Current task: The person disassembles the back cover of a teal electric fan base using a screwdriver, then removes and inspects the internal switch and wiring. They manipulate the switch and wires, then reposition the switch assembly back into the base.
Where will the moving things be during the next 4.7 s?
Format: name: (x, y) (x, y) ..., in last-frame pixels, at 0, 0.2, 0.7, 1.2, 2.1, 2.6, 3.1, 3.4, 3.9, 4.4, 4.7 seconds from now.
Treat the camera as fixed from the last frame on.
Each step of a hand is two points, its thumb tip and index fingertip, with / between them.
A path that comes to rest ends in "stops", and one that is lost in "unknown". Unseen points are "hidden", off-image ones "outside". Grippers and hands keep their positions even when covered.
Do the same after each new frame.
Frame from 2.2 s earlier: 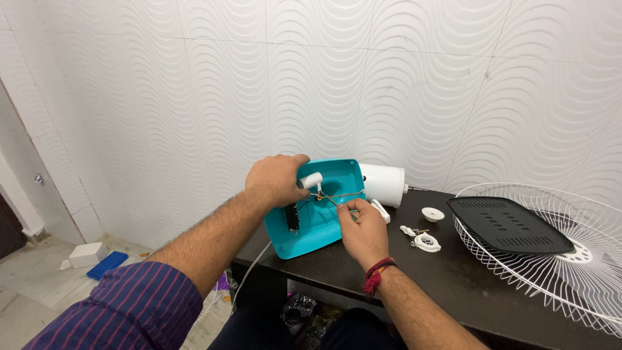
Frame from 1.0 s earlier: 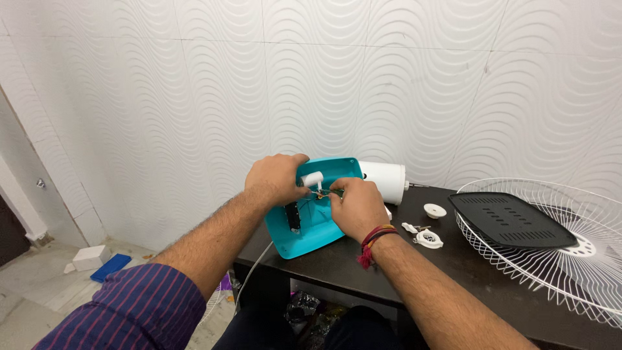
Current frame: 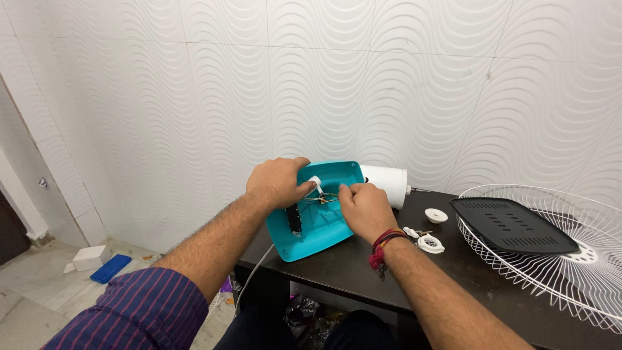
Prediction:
green-handled screwdriver: (341, 194) (345, 196) (342, 194) (333, 195) hidden hidden (333, 196) (341, 197) (370, 225) (402, 254) (402, 254)
right hand: (339, 186)/(346, 208) (337, 194)/(345, 199) (337, 196)/(345, 203) (339, 193)/(342, 202) (328, 194)/(333, 206) (325, 194)/(327, 199) (327, 198)/(329, 197) (334, 199)/(335, 198) (361, 252)/(361, 250) (323, 192)/(326, 193) (325, 193)/(328, 196)

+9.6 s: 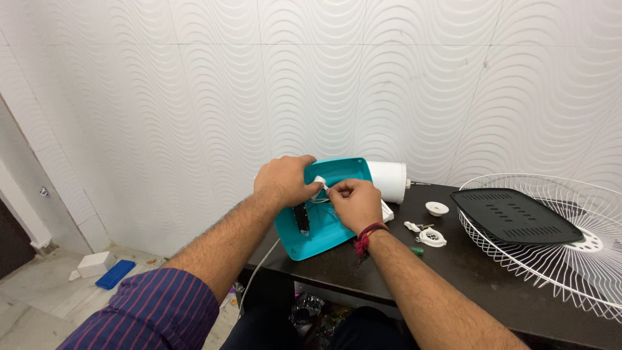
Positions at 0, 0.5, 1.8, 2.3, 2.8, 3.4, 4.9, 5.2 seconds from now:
green-handled screwdriver: (413, 250) (413, 250) (413, 250) (413, 250) (413, 250) hidden (377, 241) (348, 243)
white cylindrical capacitor: (320, 181) (319, 181) (315, 180) (314, 179) (315, 181) hidden (354, 216) (354, 216)
left hand: (319, 188)/(311, 164) (320, 189)/(310, 163) (315, 191)/(306, 164) (314, 191)/(305, 163) (315, 190)/(306, 163) (316, 191)/(311, 170) (291, 213)/(287, 201) (294, 218)/(296, 208)
right hand: (329, 191)/(331, 194) (328, 191)/(331, 200) (420, 225)/(422, 223) (428, 233)/(429, 232) (383, 224)/(385, 219) (318, 205)/(313, 183) (385, 242)/(384, 242) (342, 242)/(342, 234)

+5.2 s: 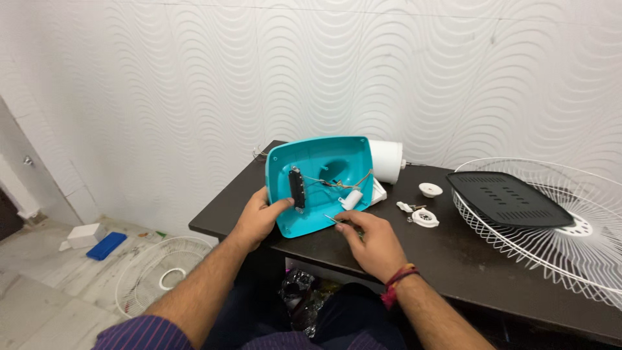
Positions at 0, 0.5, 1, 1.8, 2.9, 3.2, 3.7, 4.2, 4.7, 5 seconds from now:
green-handled screwdriver: (348, 227) (337, 213) (321, 186) (312, 177) stops
left hand: (290, 201)/(293, 191) (294, 187)/(275, 151) (301, 185)/(291, 162) (302, 184)/(292, 164) (304, 184)/(291, 163) (302, 185)/(290, 166) (301, 183)/(290, 165) (301, 185)/(290, 167) (301, 177)/(293, 167) (299, 174)/(291, 168)
right hand: (340, 226)/(340, 218) (332, 215)/(329, 210) (317, 187)/(310, 181) (321, 179)/(319, 185) (312, 174)/(320, 172) (320, 168)/(335, 188) (307, 176)/(314, 177) (312, 170)/(324, 178) (311, 169)/(315, 171) (316, 171)/(326, 179)

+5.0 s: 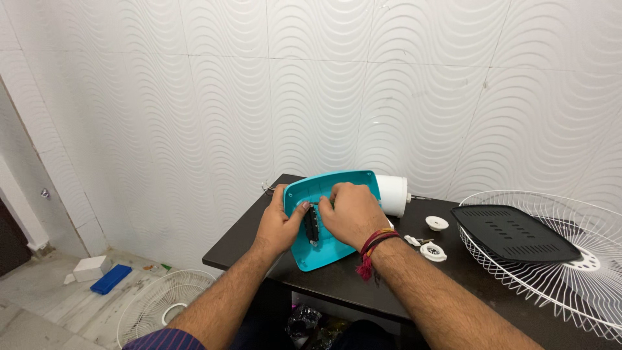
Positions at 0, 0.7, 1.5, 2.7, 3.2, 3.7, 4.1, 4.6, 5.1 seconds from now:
green-handled screwdriver: (321, 203) (322, 203) (332, 204) (415, 261) stops
right hand: (324, 200)/(333, 207) (323, 199)/(335, 210) (329, 208)/(334, 205) (312, 201)/(315, 199) (312, 201)/(318, 207) (311, 204)/(313, 204) (311, 203)/(313, 202) (310, 202)/(311, 200) (311, 208)/(311, 203)

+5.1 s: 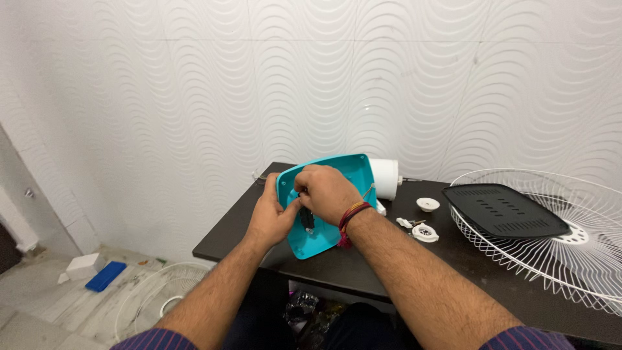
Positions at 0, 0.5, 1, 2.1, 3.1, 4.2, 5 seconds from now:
teal fan base: (326, 204) (325, 204) (326, 203) (326, 204) (313, 201) (276, 202) (244, 195)
white cylindrical capacitor: (360, 210) (360, 210) (360, 210) (360, 210) (360, 210) (315, 222) (276, 199)
left hand: (299, 202)/(290, 184) (301, 199)/(288, 182) (299, 200)/(289, 180) (301, 201)/(289, 183) (297, 224)/(275, 199) (253, 224)/(246, 208) (225, 218)/(214, 202)
right hand: (301, 196)/(301, 192) (300, 191)/(303, 189) (300, 196)/(303, 195) (300, 200)/(303, 195) (416, 231)/(413, 226) (404, 223)/(402, 221) (321, 230)/(322, 204)

